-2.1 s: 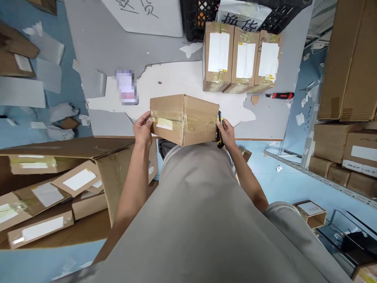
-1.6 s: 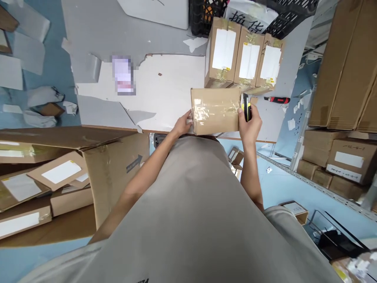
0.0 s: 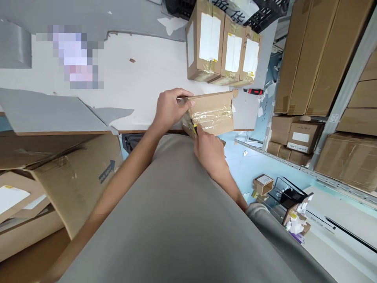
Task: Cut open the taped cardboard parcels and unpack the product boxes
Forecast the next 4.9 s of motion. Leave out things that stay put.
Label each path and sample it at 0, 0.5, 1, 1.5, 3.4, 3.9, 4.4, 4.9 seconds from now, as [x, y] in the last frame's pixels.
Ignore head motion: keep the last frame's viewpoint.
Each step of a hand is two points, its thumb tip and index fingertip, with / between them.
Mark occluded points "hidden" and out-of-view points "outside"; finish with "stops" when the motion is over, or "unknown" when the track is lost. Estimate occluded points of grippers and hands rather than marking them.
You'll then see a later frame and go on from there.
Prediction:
taped cardboard parcel: [211, 114] [210, 114] [210, 115] [215, 112] [211, 112] [188, 108] [188, 103] [184, 102]
yellow and black utility knife: [195, 127] [198, 134] [205, 135] [204, 132] [203, 137] [222, 116] [221, 116] [213, 114]
left hand: [193, 103]/[193, 98] [193, 101]/[193, 96] [185, 134]/[187, 123] [199, 137]/[197, 119] [195, 140]/[189, 122] [176, 134]/[161, 114] [211, 114]/[214, 99] [212, 116]/[213, 100]
right hand: [196, 138]/[196, 123] [201, 140]/[198, 133] [209, 142]/[204, 129] [207, 139]/[203, 125] [207, 142]/[205, 128] [224, 119]/[224, 108] [222, 119]/[220, 106] [214, 117]/[213, 103]

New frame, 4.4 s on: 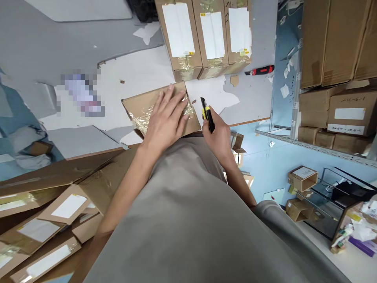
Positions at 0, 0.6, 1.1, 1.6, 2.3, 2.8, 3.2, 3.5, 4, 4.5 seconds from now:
taped cardboard parcel: [159, 112] [157, 111] [161, 113] [162, 113] [156, 119] [148, 123] [179, 106] [178, 106] [175, 110] [174, 109]
yellow and black utility knife: [207, 115] [197, 115] [200, 121] [202, 128] [221, 102] [222, 120] stops
left hand: [189, 117]/[192, 99] [193, 118]/[193, 99] [194, 118]/[194, 100] [192, 120]/[192, 102] [145, 122]/[126, 103] [113, 129]/[109, 129] unknown
right hand: [207, 120]/[205, 104] [197, 120]/[195, 102] [199, 130]/[201, 121] [206, 138]/[206, 126] [213, 108]/[217, 102] [184, 103]/[183, 103] [202, 104]/[206, 97] [206, 97]/[207, 94] [200, 99]/[199, 75] [195, 94]/[194, 82]

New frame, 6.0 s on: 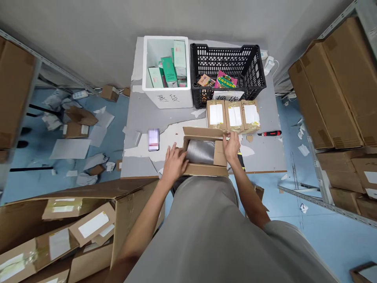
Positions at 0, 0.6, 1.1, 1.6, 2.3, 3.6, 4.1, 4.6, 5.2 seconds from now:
taped cardboard parcel: [204, 152] [206, 155] [208, 150] [207, 147] [206, 151] [209, 152] [191, 158] [184, 150] [183, 149]
translucent bubble wrap sleeve: [200, 152] [200, 152] [200, 152] [206, 152] [207, 151] [205, 148] [188, 154] hidden hidden
left hand: [187, 159]/[188, 154] [191, 163]/[190, 155] [195, 161]/[196, 153] [207, 156]/[213, 151] [204, 152]/[207, 153] [192, 162]/[189, 157] [179, 172]/[175, 169] [166, 162]/[167, 160] [166, 165]/[167, 157]
right hand: [224, 134]/[224, 134] [217, 151]/[215, 135] [222, 150]/[222, 132] [220, 151]/[220, 134] [221, 153]/[219, 138] [220, 164]/[221, 160] [210, 168]/[209, 158] [201, 161]/[201, 159] [192, 166]/[201, 159]

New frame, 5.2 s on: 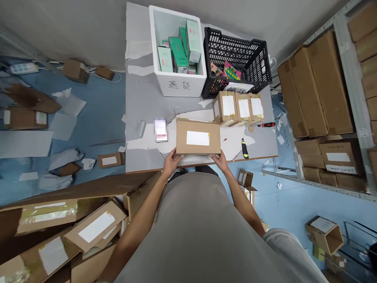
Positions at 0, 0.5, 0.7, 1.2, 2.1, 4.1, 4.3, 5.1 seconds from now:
taped cardboard parcel: [198, 138] [200, 139] [201, 139] [211, 134] [217, 53] [191, 108] stops
dark paperback book: hidden hidden hidden hidden [231, 125] [215, 126] [213, 131] [215, 135]
translucent bubble wrap sleeve: hidden hidden hidden hidden [214, 126] [197, 135] [195, 138] [196, 142]
left hand: [185, 154]/[180, 146] [180, 139]/[178, 137] [181, 134]/[179, 137] [190, 130]/[188, 135] [187, 114]/[181, 113] [189, 133]/[185, 134] [186, 137]/[183, 139] unknown
right hand: [210, 154]/[213, 147] [221, 140]/[222, 146] [222, 135]/[226, 144] [232, 128]/[236, 137] [245, 109]/[246, 108] [214, 128]/[215, 131] [210, 136]/[213, 141] [216, 134]/[220, 141]

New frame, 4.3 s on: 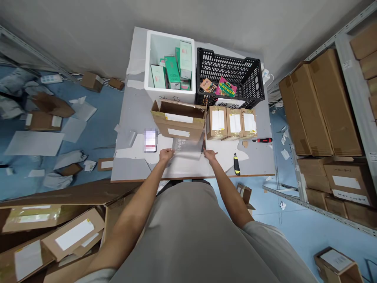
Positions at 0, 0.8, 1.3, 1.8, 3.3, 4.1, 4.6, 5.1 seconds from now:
dark paperback book: [204, 145] [204, 149] [229, 155] [202, 152] [225, 144] [228, 149] [232, 152] [226, 149]
translucent bubble wrap sleeve: [188, 149] [188, 154] [189, 157] [174, 153] stops
right hand: [200, 150]/[203, 155] [204, 149]/[208, 157] [240, 151]/[244, 159] [224, 128]/[222, 133] [245, 145]/[242, 145] [239, 151]/[235, 151] [249, 155]/[239, 151] [240, 154]/[236, 147]

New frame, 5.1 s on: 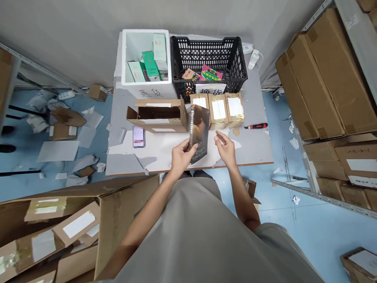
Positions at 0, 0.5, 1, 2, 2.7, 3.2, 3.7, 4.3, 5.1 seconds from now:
dark paperback book: [199, 134] [204, 142] [205, 134] [197, 133] [183, 136] [175, 137] [148, 122] [114, 122] [195, 50]
left hand: [199, 144]/[198, 139] [194, 143]/[191, 137] [188, 139]/[185, 135] [178, 132]/[177, 127] [166, 125]/[174, 123] [192, 155]/[198, 153] [126, 131]/[136, 122] unknown
right hand: [212, 137]/[213, 132] [212, 139]/[211, 140] [211, 138]/[210, 135] [212, 122]/[208, 128] [203, 128]/[194, 135] [151, 143]/[158, 133] [149, 132]/[164, 123] [119, 140]/[115, 124] [222, 48]/[214, 52]

